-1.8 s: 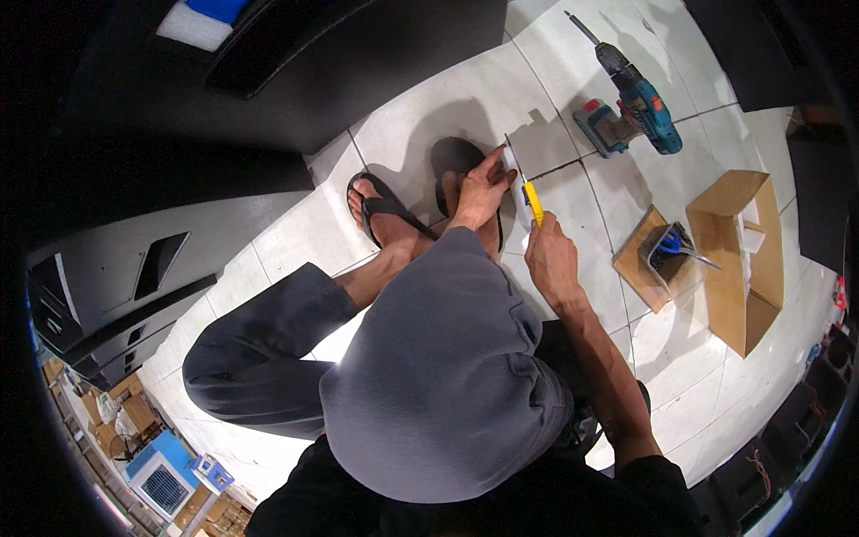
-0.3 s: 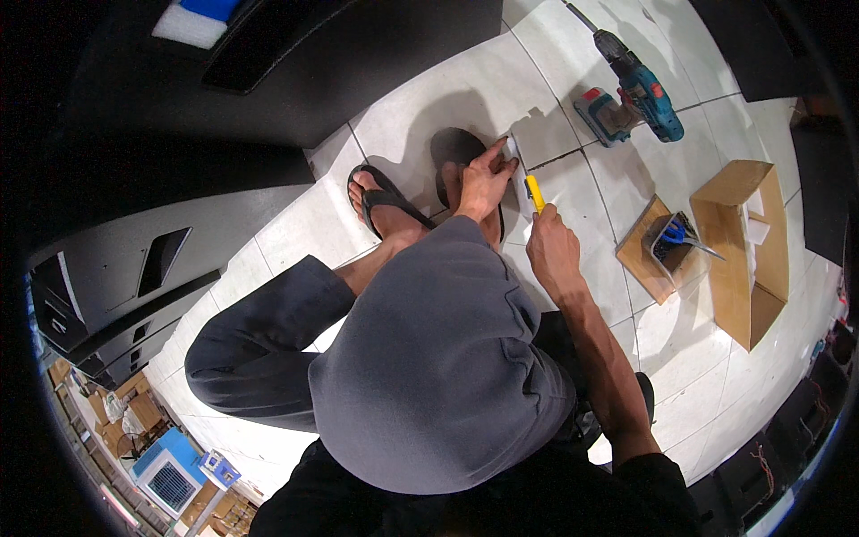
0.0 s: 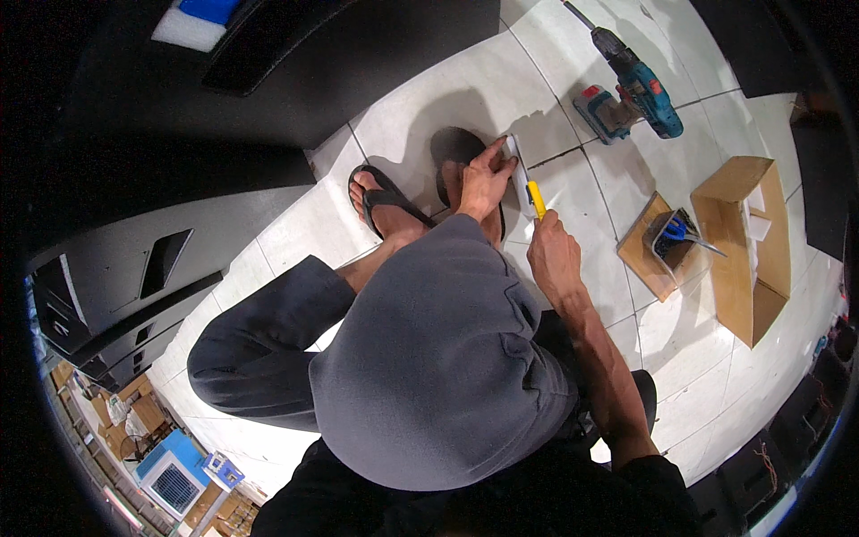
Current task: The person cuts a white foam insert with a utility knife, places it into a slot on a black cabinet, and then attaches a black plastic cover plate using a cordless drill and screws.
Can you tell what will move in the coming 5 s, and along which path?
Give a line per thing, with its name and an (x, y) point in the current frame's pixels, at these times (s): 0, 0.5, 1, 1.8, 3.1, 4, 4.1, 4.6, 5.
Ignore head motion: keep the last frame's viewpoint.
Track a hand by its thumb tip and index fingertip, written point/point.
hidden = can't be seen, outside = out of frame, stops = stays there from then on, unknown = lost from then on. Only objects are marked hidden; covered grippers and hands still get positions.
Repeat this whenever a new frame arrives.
yellow utility knife: (537, 199) (538, 208) (538, 207) (542, 225) (538, 235) (540, 252) (540, 248) stops
white foam insert: (519, 175) (520, 176) (520, 176) (523, 181) (521, 191) stops
left hand: (513, 160)/(502, 139) (515, 161)/(504, 139) (515, 161)/(505, 140) (518, 163)/(507, 143) (523, 178)/(528, 142) (504, 182)/(517, 189) stops
right hand: (537, 225)/(546, 228) (538, 232)/(548, 235) (538, 234)/(548, 237) (540, 248)/(548, 254) (536, 259)/(545, 263) (537, 277)/(546, 279) (538, 275)/(546, 278) stops

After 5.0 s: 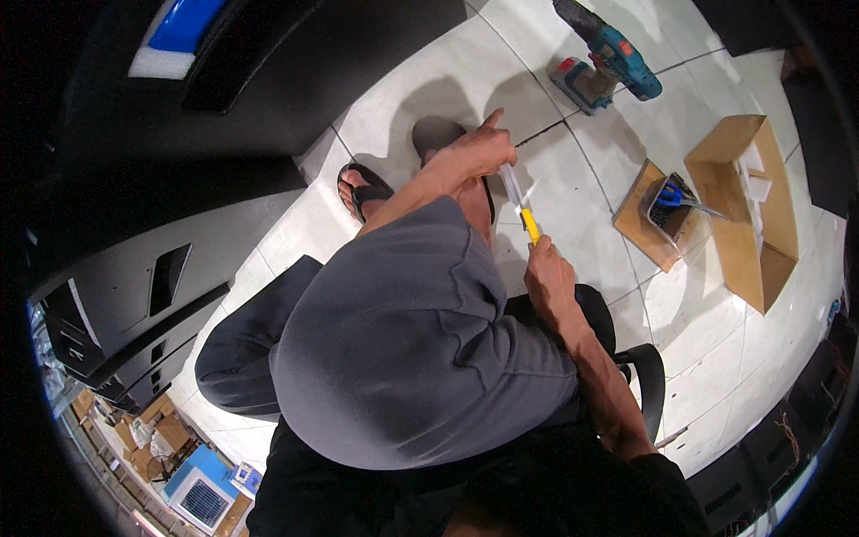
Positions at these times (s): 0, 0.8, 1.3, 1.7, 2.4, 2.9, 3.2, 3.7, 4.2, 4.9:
yellow utility knife: (530, 224) (530, 234) (535, 238) (548, 240) (538, 222) (541, 231) (543, 237) (539, 228) (544, 181) (519, 155)
white foam insert: (509, 177) (509, 178) (506, 176) (511, 179) (505, 172) (504, 171) (503, 172) (500, 167) (506, 140) (499, 138)
left hand: (488, 164)/(503, 169) (491, 167)/(507, 169) (493, 169)/(508, 171) (494, 185)/(510, 175) (484, 179)/(505, 170) (484, 175)/(503, 165) (485, 175)/(502, 166) (485, 172)/(505, 161) (509, 157)/(505, 124) (500, 131)/(485, 122)
right hand: (530, 249)/(540, 254) (531, 258)/(540, 261) (537, 262)/(547, 265) (553, 271)/(564, 273) (543, 253)/(555, 255) (543, 258)/(555, 258) (546, 259)/(557, 258) (545, 255)/(555, 251) (549, 208)/(561, 214) (529, 176)/(537, 178)

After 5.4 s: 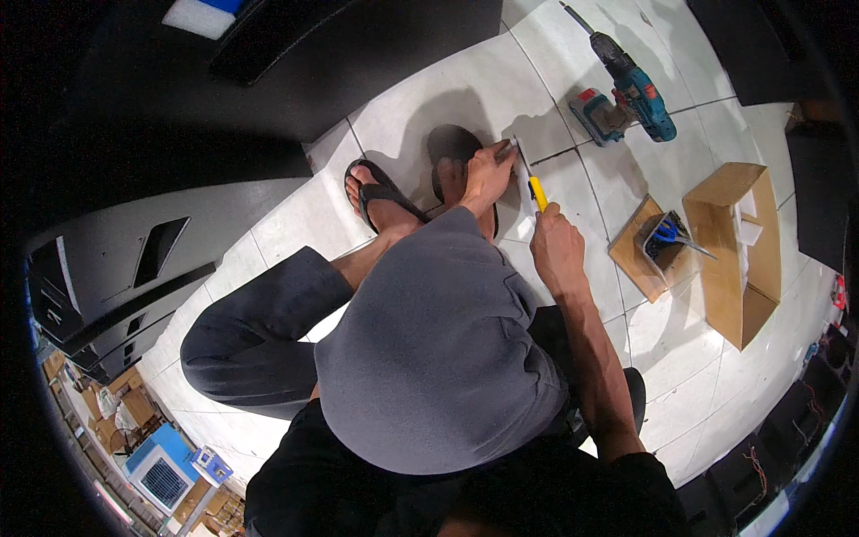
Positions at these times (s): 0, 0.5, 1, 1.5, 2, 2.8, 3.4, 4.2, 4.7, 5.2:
yellow utility knife: (538, 193) (542, 207) (541, 208) (540, 216) (543, 220) (539, 233) (542, 238) (540, 249) (541, 254) (555, 270)
white foam insert: (521, 170) (527, 181) (527, 186) (527, 188) (528, 187) (525, 192) (527, 200) (527, 202) (523, 204) (530, 215)
left hand: (515, 151)/(509, 143) (515, 165)/(528, 134) (520, 169)/(523, 174) (523, 167)/(524, 172) (519, 168)/(520, 171) (518, 175)/(518, 179) (519, 191)/(526, 196) (516, 189)/(523, 196) (512, 196)/(524, 202) (516, 224)/(533, 219)
right hand: (541, 217)/(550, 223) (543, 233)/(552, 237) (541, 234)/(550, 238) (539, 238)/(548, 243) (542, 245)/(551, 251) (538, 255)/(548, 260) (541, 262)/(550, 269) (537, 271)/(546, 277) (539, 276)/(549, 282) (554, 296)/(566, 300)

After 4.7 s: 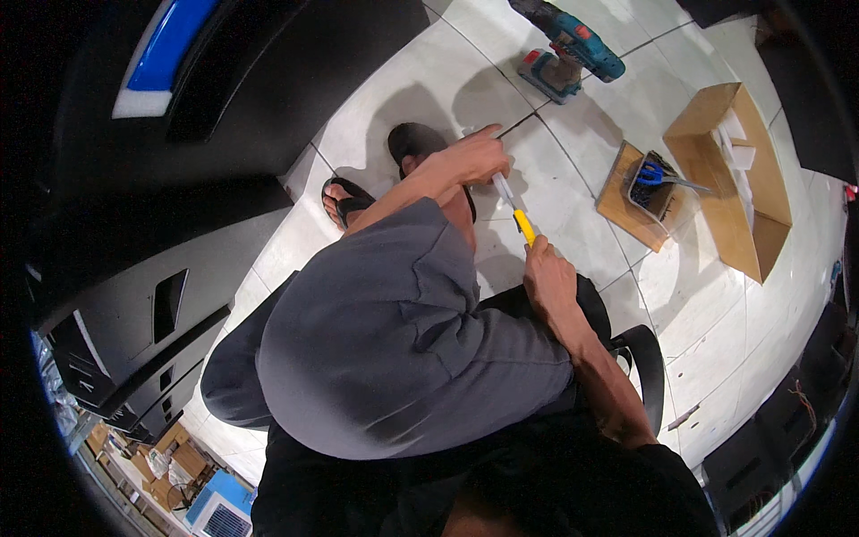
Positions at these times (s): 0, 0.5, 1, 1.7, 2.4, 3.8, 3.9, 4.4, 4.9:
yellow utility knife: (525, 227) (536, 239) (538, 241) (541, 250) (535, 238) (525, 219) (527, 220) (543, 212) (541, 196)
white foam insert: (498, 181) (503, 191) (506, 192) (506, 192) (506, 183) (507, 179) (509, 180) (501, 167) (490, 156)
left hand: (485, 176)/(499, 179) (492, 203)/(508, 194) (493, 205)/(511, 192) (492, 206)/(508, 193) (494, 203)/(514, 184) (508, 174)/(498, 183) (506, 177)/(497, 182) (479, 165)/(482, 170) (464, 159)/(469, 165)
right hand: (528, 249)/(540, 254) (544, 266)/(558, 268) (550, 268)/(561, 268) (550, 274)/(564, 272) (543, 260)/(554, 256) (527, 237)/(538, 241) (530, 239)/(539, 243) (548, 234)/(554, 228) (549, 218)/(557, 199)

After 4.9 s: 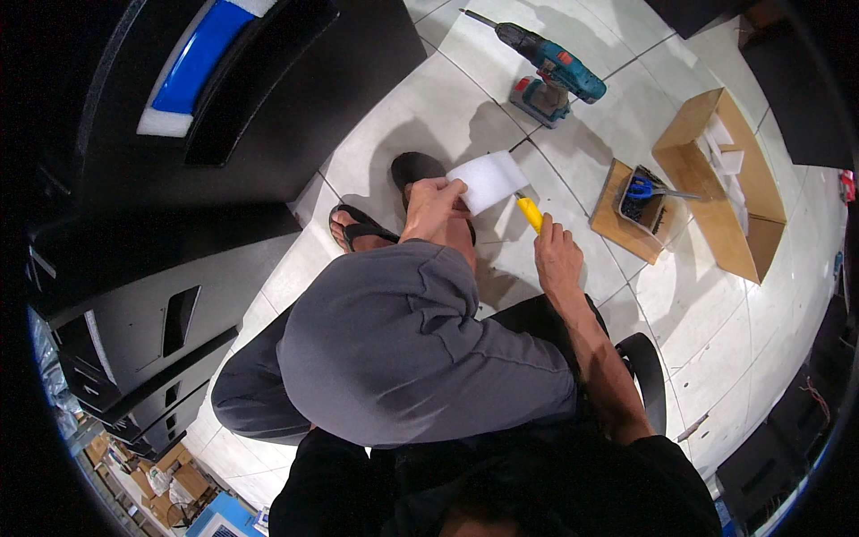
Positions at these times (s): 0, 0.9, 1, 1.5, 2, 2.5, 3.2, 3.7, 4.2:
yellow utility knife: (533, 215) (581, 225) stops
white foam insert: (487, 181) (514, 162) (523, 164) (518, 165) (493, 154) (448, 128) (232, 87) (216, 45) (232, 39)
thin white foam offcut: hidden hidden hidden hidden (617, 143) (737, 193) hidden hidden hidden
left hand: (463, 185)/(468, 191) (477, 195)/(473, 180) (481, 202)/(480, 185) (497, 219)/(488, 201) (459, 192)/(460, 171) (407, 167)/(408, 144) (208, 117)/(224, 106) (254, 103)/(224, 72) (273, 91)/(246, 54)
right hand: (546, 238)/(553, 219) (534, 195)/(548, 182) (528, 172)/(533, 162) (520, 170)/(526, 152) (609, 153)/(627, 145) (741, 172)/(761, 178) (324, 51)/outside (255, 5)/outside (249, 14)/outside

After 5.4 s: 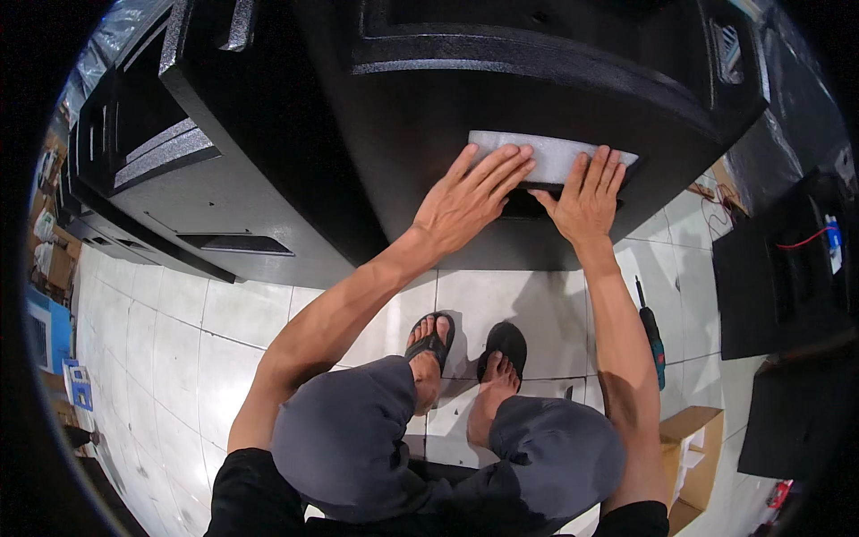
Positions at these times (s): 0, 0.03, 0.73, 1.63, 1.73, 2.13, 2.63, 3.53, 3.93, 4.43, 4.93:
left hand: (500, 205)/(529, 163) (501, 204)/(530, 163) (463, 306)/(474, 279) (447, 374)/(451, 371) (432, 376)/(436, 374) (410, 361)/(413, 362) outside outside outside outside outside
right hand: (532, 190)/(581, 152) (533, 189)/(582, 151) (579, 306)/(620, 262) (619, 362)/(573, 387) (622, 379)/(573, 411) (637, 434)/(575, 453) (729, 34)/(774, 44) (726, 47)/(738, 69) (729, 48)/(741, 72) (734, 52)/(749, 62) (721, 45)/(737, 67)

